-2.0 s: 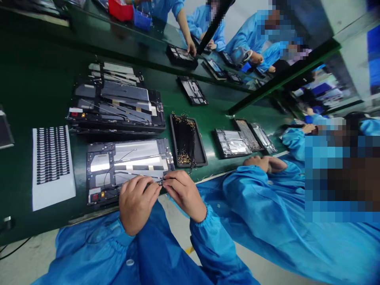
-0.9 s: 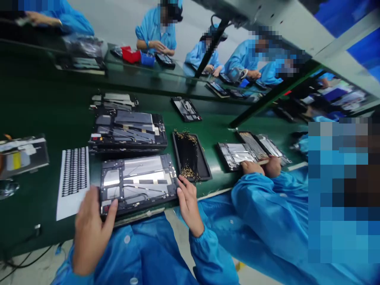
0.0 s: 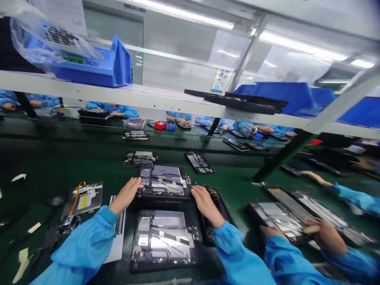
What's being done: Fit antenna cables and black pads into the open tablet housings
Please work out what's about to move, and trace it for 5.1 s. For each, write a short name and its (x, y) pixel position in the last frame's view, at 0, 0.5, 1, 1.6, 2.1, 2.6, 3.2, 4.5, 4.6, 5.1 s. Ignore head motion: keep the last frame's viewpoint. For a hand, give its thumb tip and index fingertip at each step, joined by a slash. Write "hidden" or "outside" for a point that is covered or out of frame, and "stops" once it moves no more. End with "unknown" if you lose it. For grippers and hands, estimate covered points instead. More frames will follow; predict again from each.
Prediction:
open tablet housing: (165, 181) (162, 181) (162, 181) (162, 181) (165, 181) (152, 152) (134, 160) stops
stack of tablet housings: (165, 196) (165, 196) (165, 196) (165, 196) (164, 190) (152, 157) (133, 166) stops
open tablet housing: (141, 158) (138, 159) (141, 151) (169, 244) (167, 234) stops
left hand: (138, 176)/(136, 173) (123, 159)/(119, 158) (122, 155)/(121, 154) (129, 280)/(127, 252) unknown
right hand: (192, 185)/(189, 184) (151, 155)/(153, 156) (159, 145)/(159, 147) (209, 254)/(207, 254) (186, 180)/(180, 184) unknown

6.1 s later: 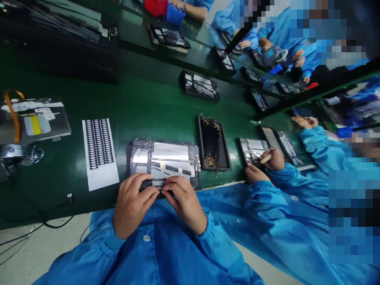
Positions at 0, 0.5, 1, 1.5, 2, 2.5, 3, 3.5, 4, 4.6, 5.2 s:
left hand: (154, 191)/(158, 191) (154, 191)/(156, 190) (96, 188)/(96, 171) (96, 182)/(77, 160) (132, 188)/(132, 177) (182, 189)/(184, 187) (184, 187)/(185, 188) (188, 187)/(188, 187) (188, 186)/(188, 187) (187, 189)/(188, 187) (136, 181)/(116, 162)
right hand: (164, 191)/(162, 190) (164, 201)/(158, 192) (114, 176)/(115, 176) (88, 173)/(91, 171) (201, 190)/(197, 190) (194, 191)/(190, 190) (190, 188)/(186, 187) (198, 190)/(195, 185) (194, 187)/(192, 186) (194, 194)/(192, 183) (203, 175)/(196, 165)

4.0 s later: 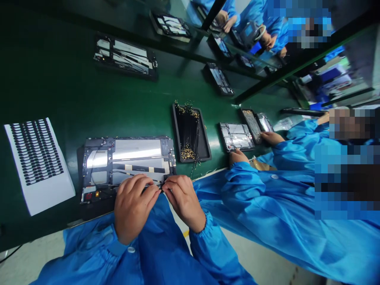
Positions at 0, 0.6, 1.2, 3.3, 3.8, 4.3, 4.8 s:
open tablet housing: (128, 169) (128, 169) (124, 174) (105, 106) stops
open tablet housing: (126, 57) (126, 57) (126, 57) (58, 53) (121, 136) (135, 160) (135, 160)
left hand: (157, 190)/(158, 191) (156, 193)/(158, 191) (77, 201)/(55, 178) outside (30, 183)/(30, 160) (16, 222)/(17, 193) (24, 207)/(3, 180)
right hand: (165, 190)/(163, 189) (166, 197)/(160, 187) (173, 175)/(168, 163) (86, 47)/(92, 52) (164, 145)/(161, 135) (70, 202)/(67, 197) (19, 194)/(26, 192)

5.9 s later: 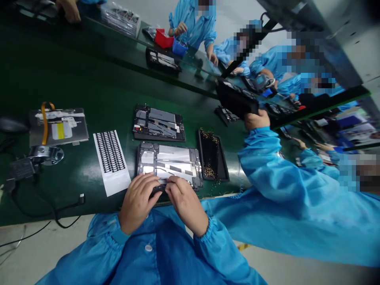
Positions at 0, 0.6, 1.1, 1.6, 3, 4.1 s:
left hand: (159, 191)/(161, 184) (160, 191)/(164, 191) (164, 189)/(167, 188) (164, 189)/(166, 189) (110, 182)/(109, 167) (186, 186)/(188, 185)
right hand: (167, 190)/(164, 190) (167, 190)/(164, 190) (171, 189)/(168, 187) (172, 188)/(168, 187) (117, 171)/(118, 173) (193, 186)/(190, 187)

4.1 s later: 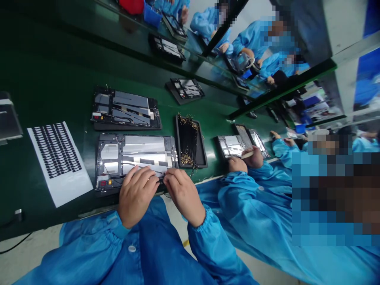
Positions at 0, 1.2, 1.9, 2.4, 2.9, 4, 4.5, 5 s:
open tablet housing: (137, 161) (137, 161) (137, 161) (139, 164) (122, 112) (128, 118) stops
open tablet housing: (186, 89) (186, 89) (186, 89) (186, 89) (186, 89) (143, 71) (150, 17) (148, 177)
left hand: (157, 182)/(159, 180) (162, 180)/(162, 183) (159, 184)/(162, 180) (96, 181)/(78, 161) (89, 112)/(84, 103) unknown
right hand: (165, 181)/(162, 182) (169, 181)/(166, 179) (171, 189)/(167, 179) (180, 175)/(179, 162) (147, 121)/(150, 117) (160, 78)/(161, 79) (183, 90)/(181, 73) (176, 175)/(178, 161)

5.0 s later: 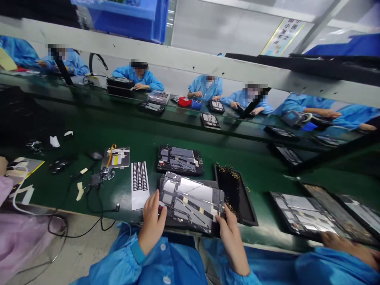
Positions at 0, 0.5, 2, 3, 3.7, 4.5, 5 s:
open tablet housing: (191, 203) (185, 198) (187, 203) (187, 199) stops
left hand: (162, 205)/(158, 189) (163, 202)/(159, 190) (164, 202)/(163, 187) (141, 196)/(143, 183) (178, 212)/(179, 209) (178, 212)/(180, 214) (179, 212)/(181, 214)
right hand: (217, 214)/(220, 202) (212, 206)/(215, 196) (216, 201)/(217, 194) (162, 182)/(161, 186) (184, 216)/(181, 214) stops

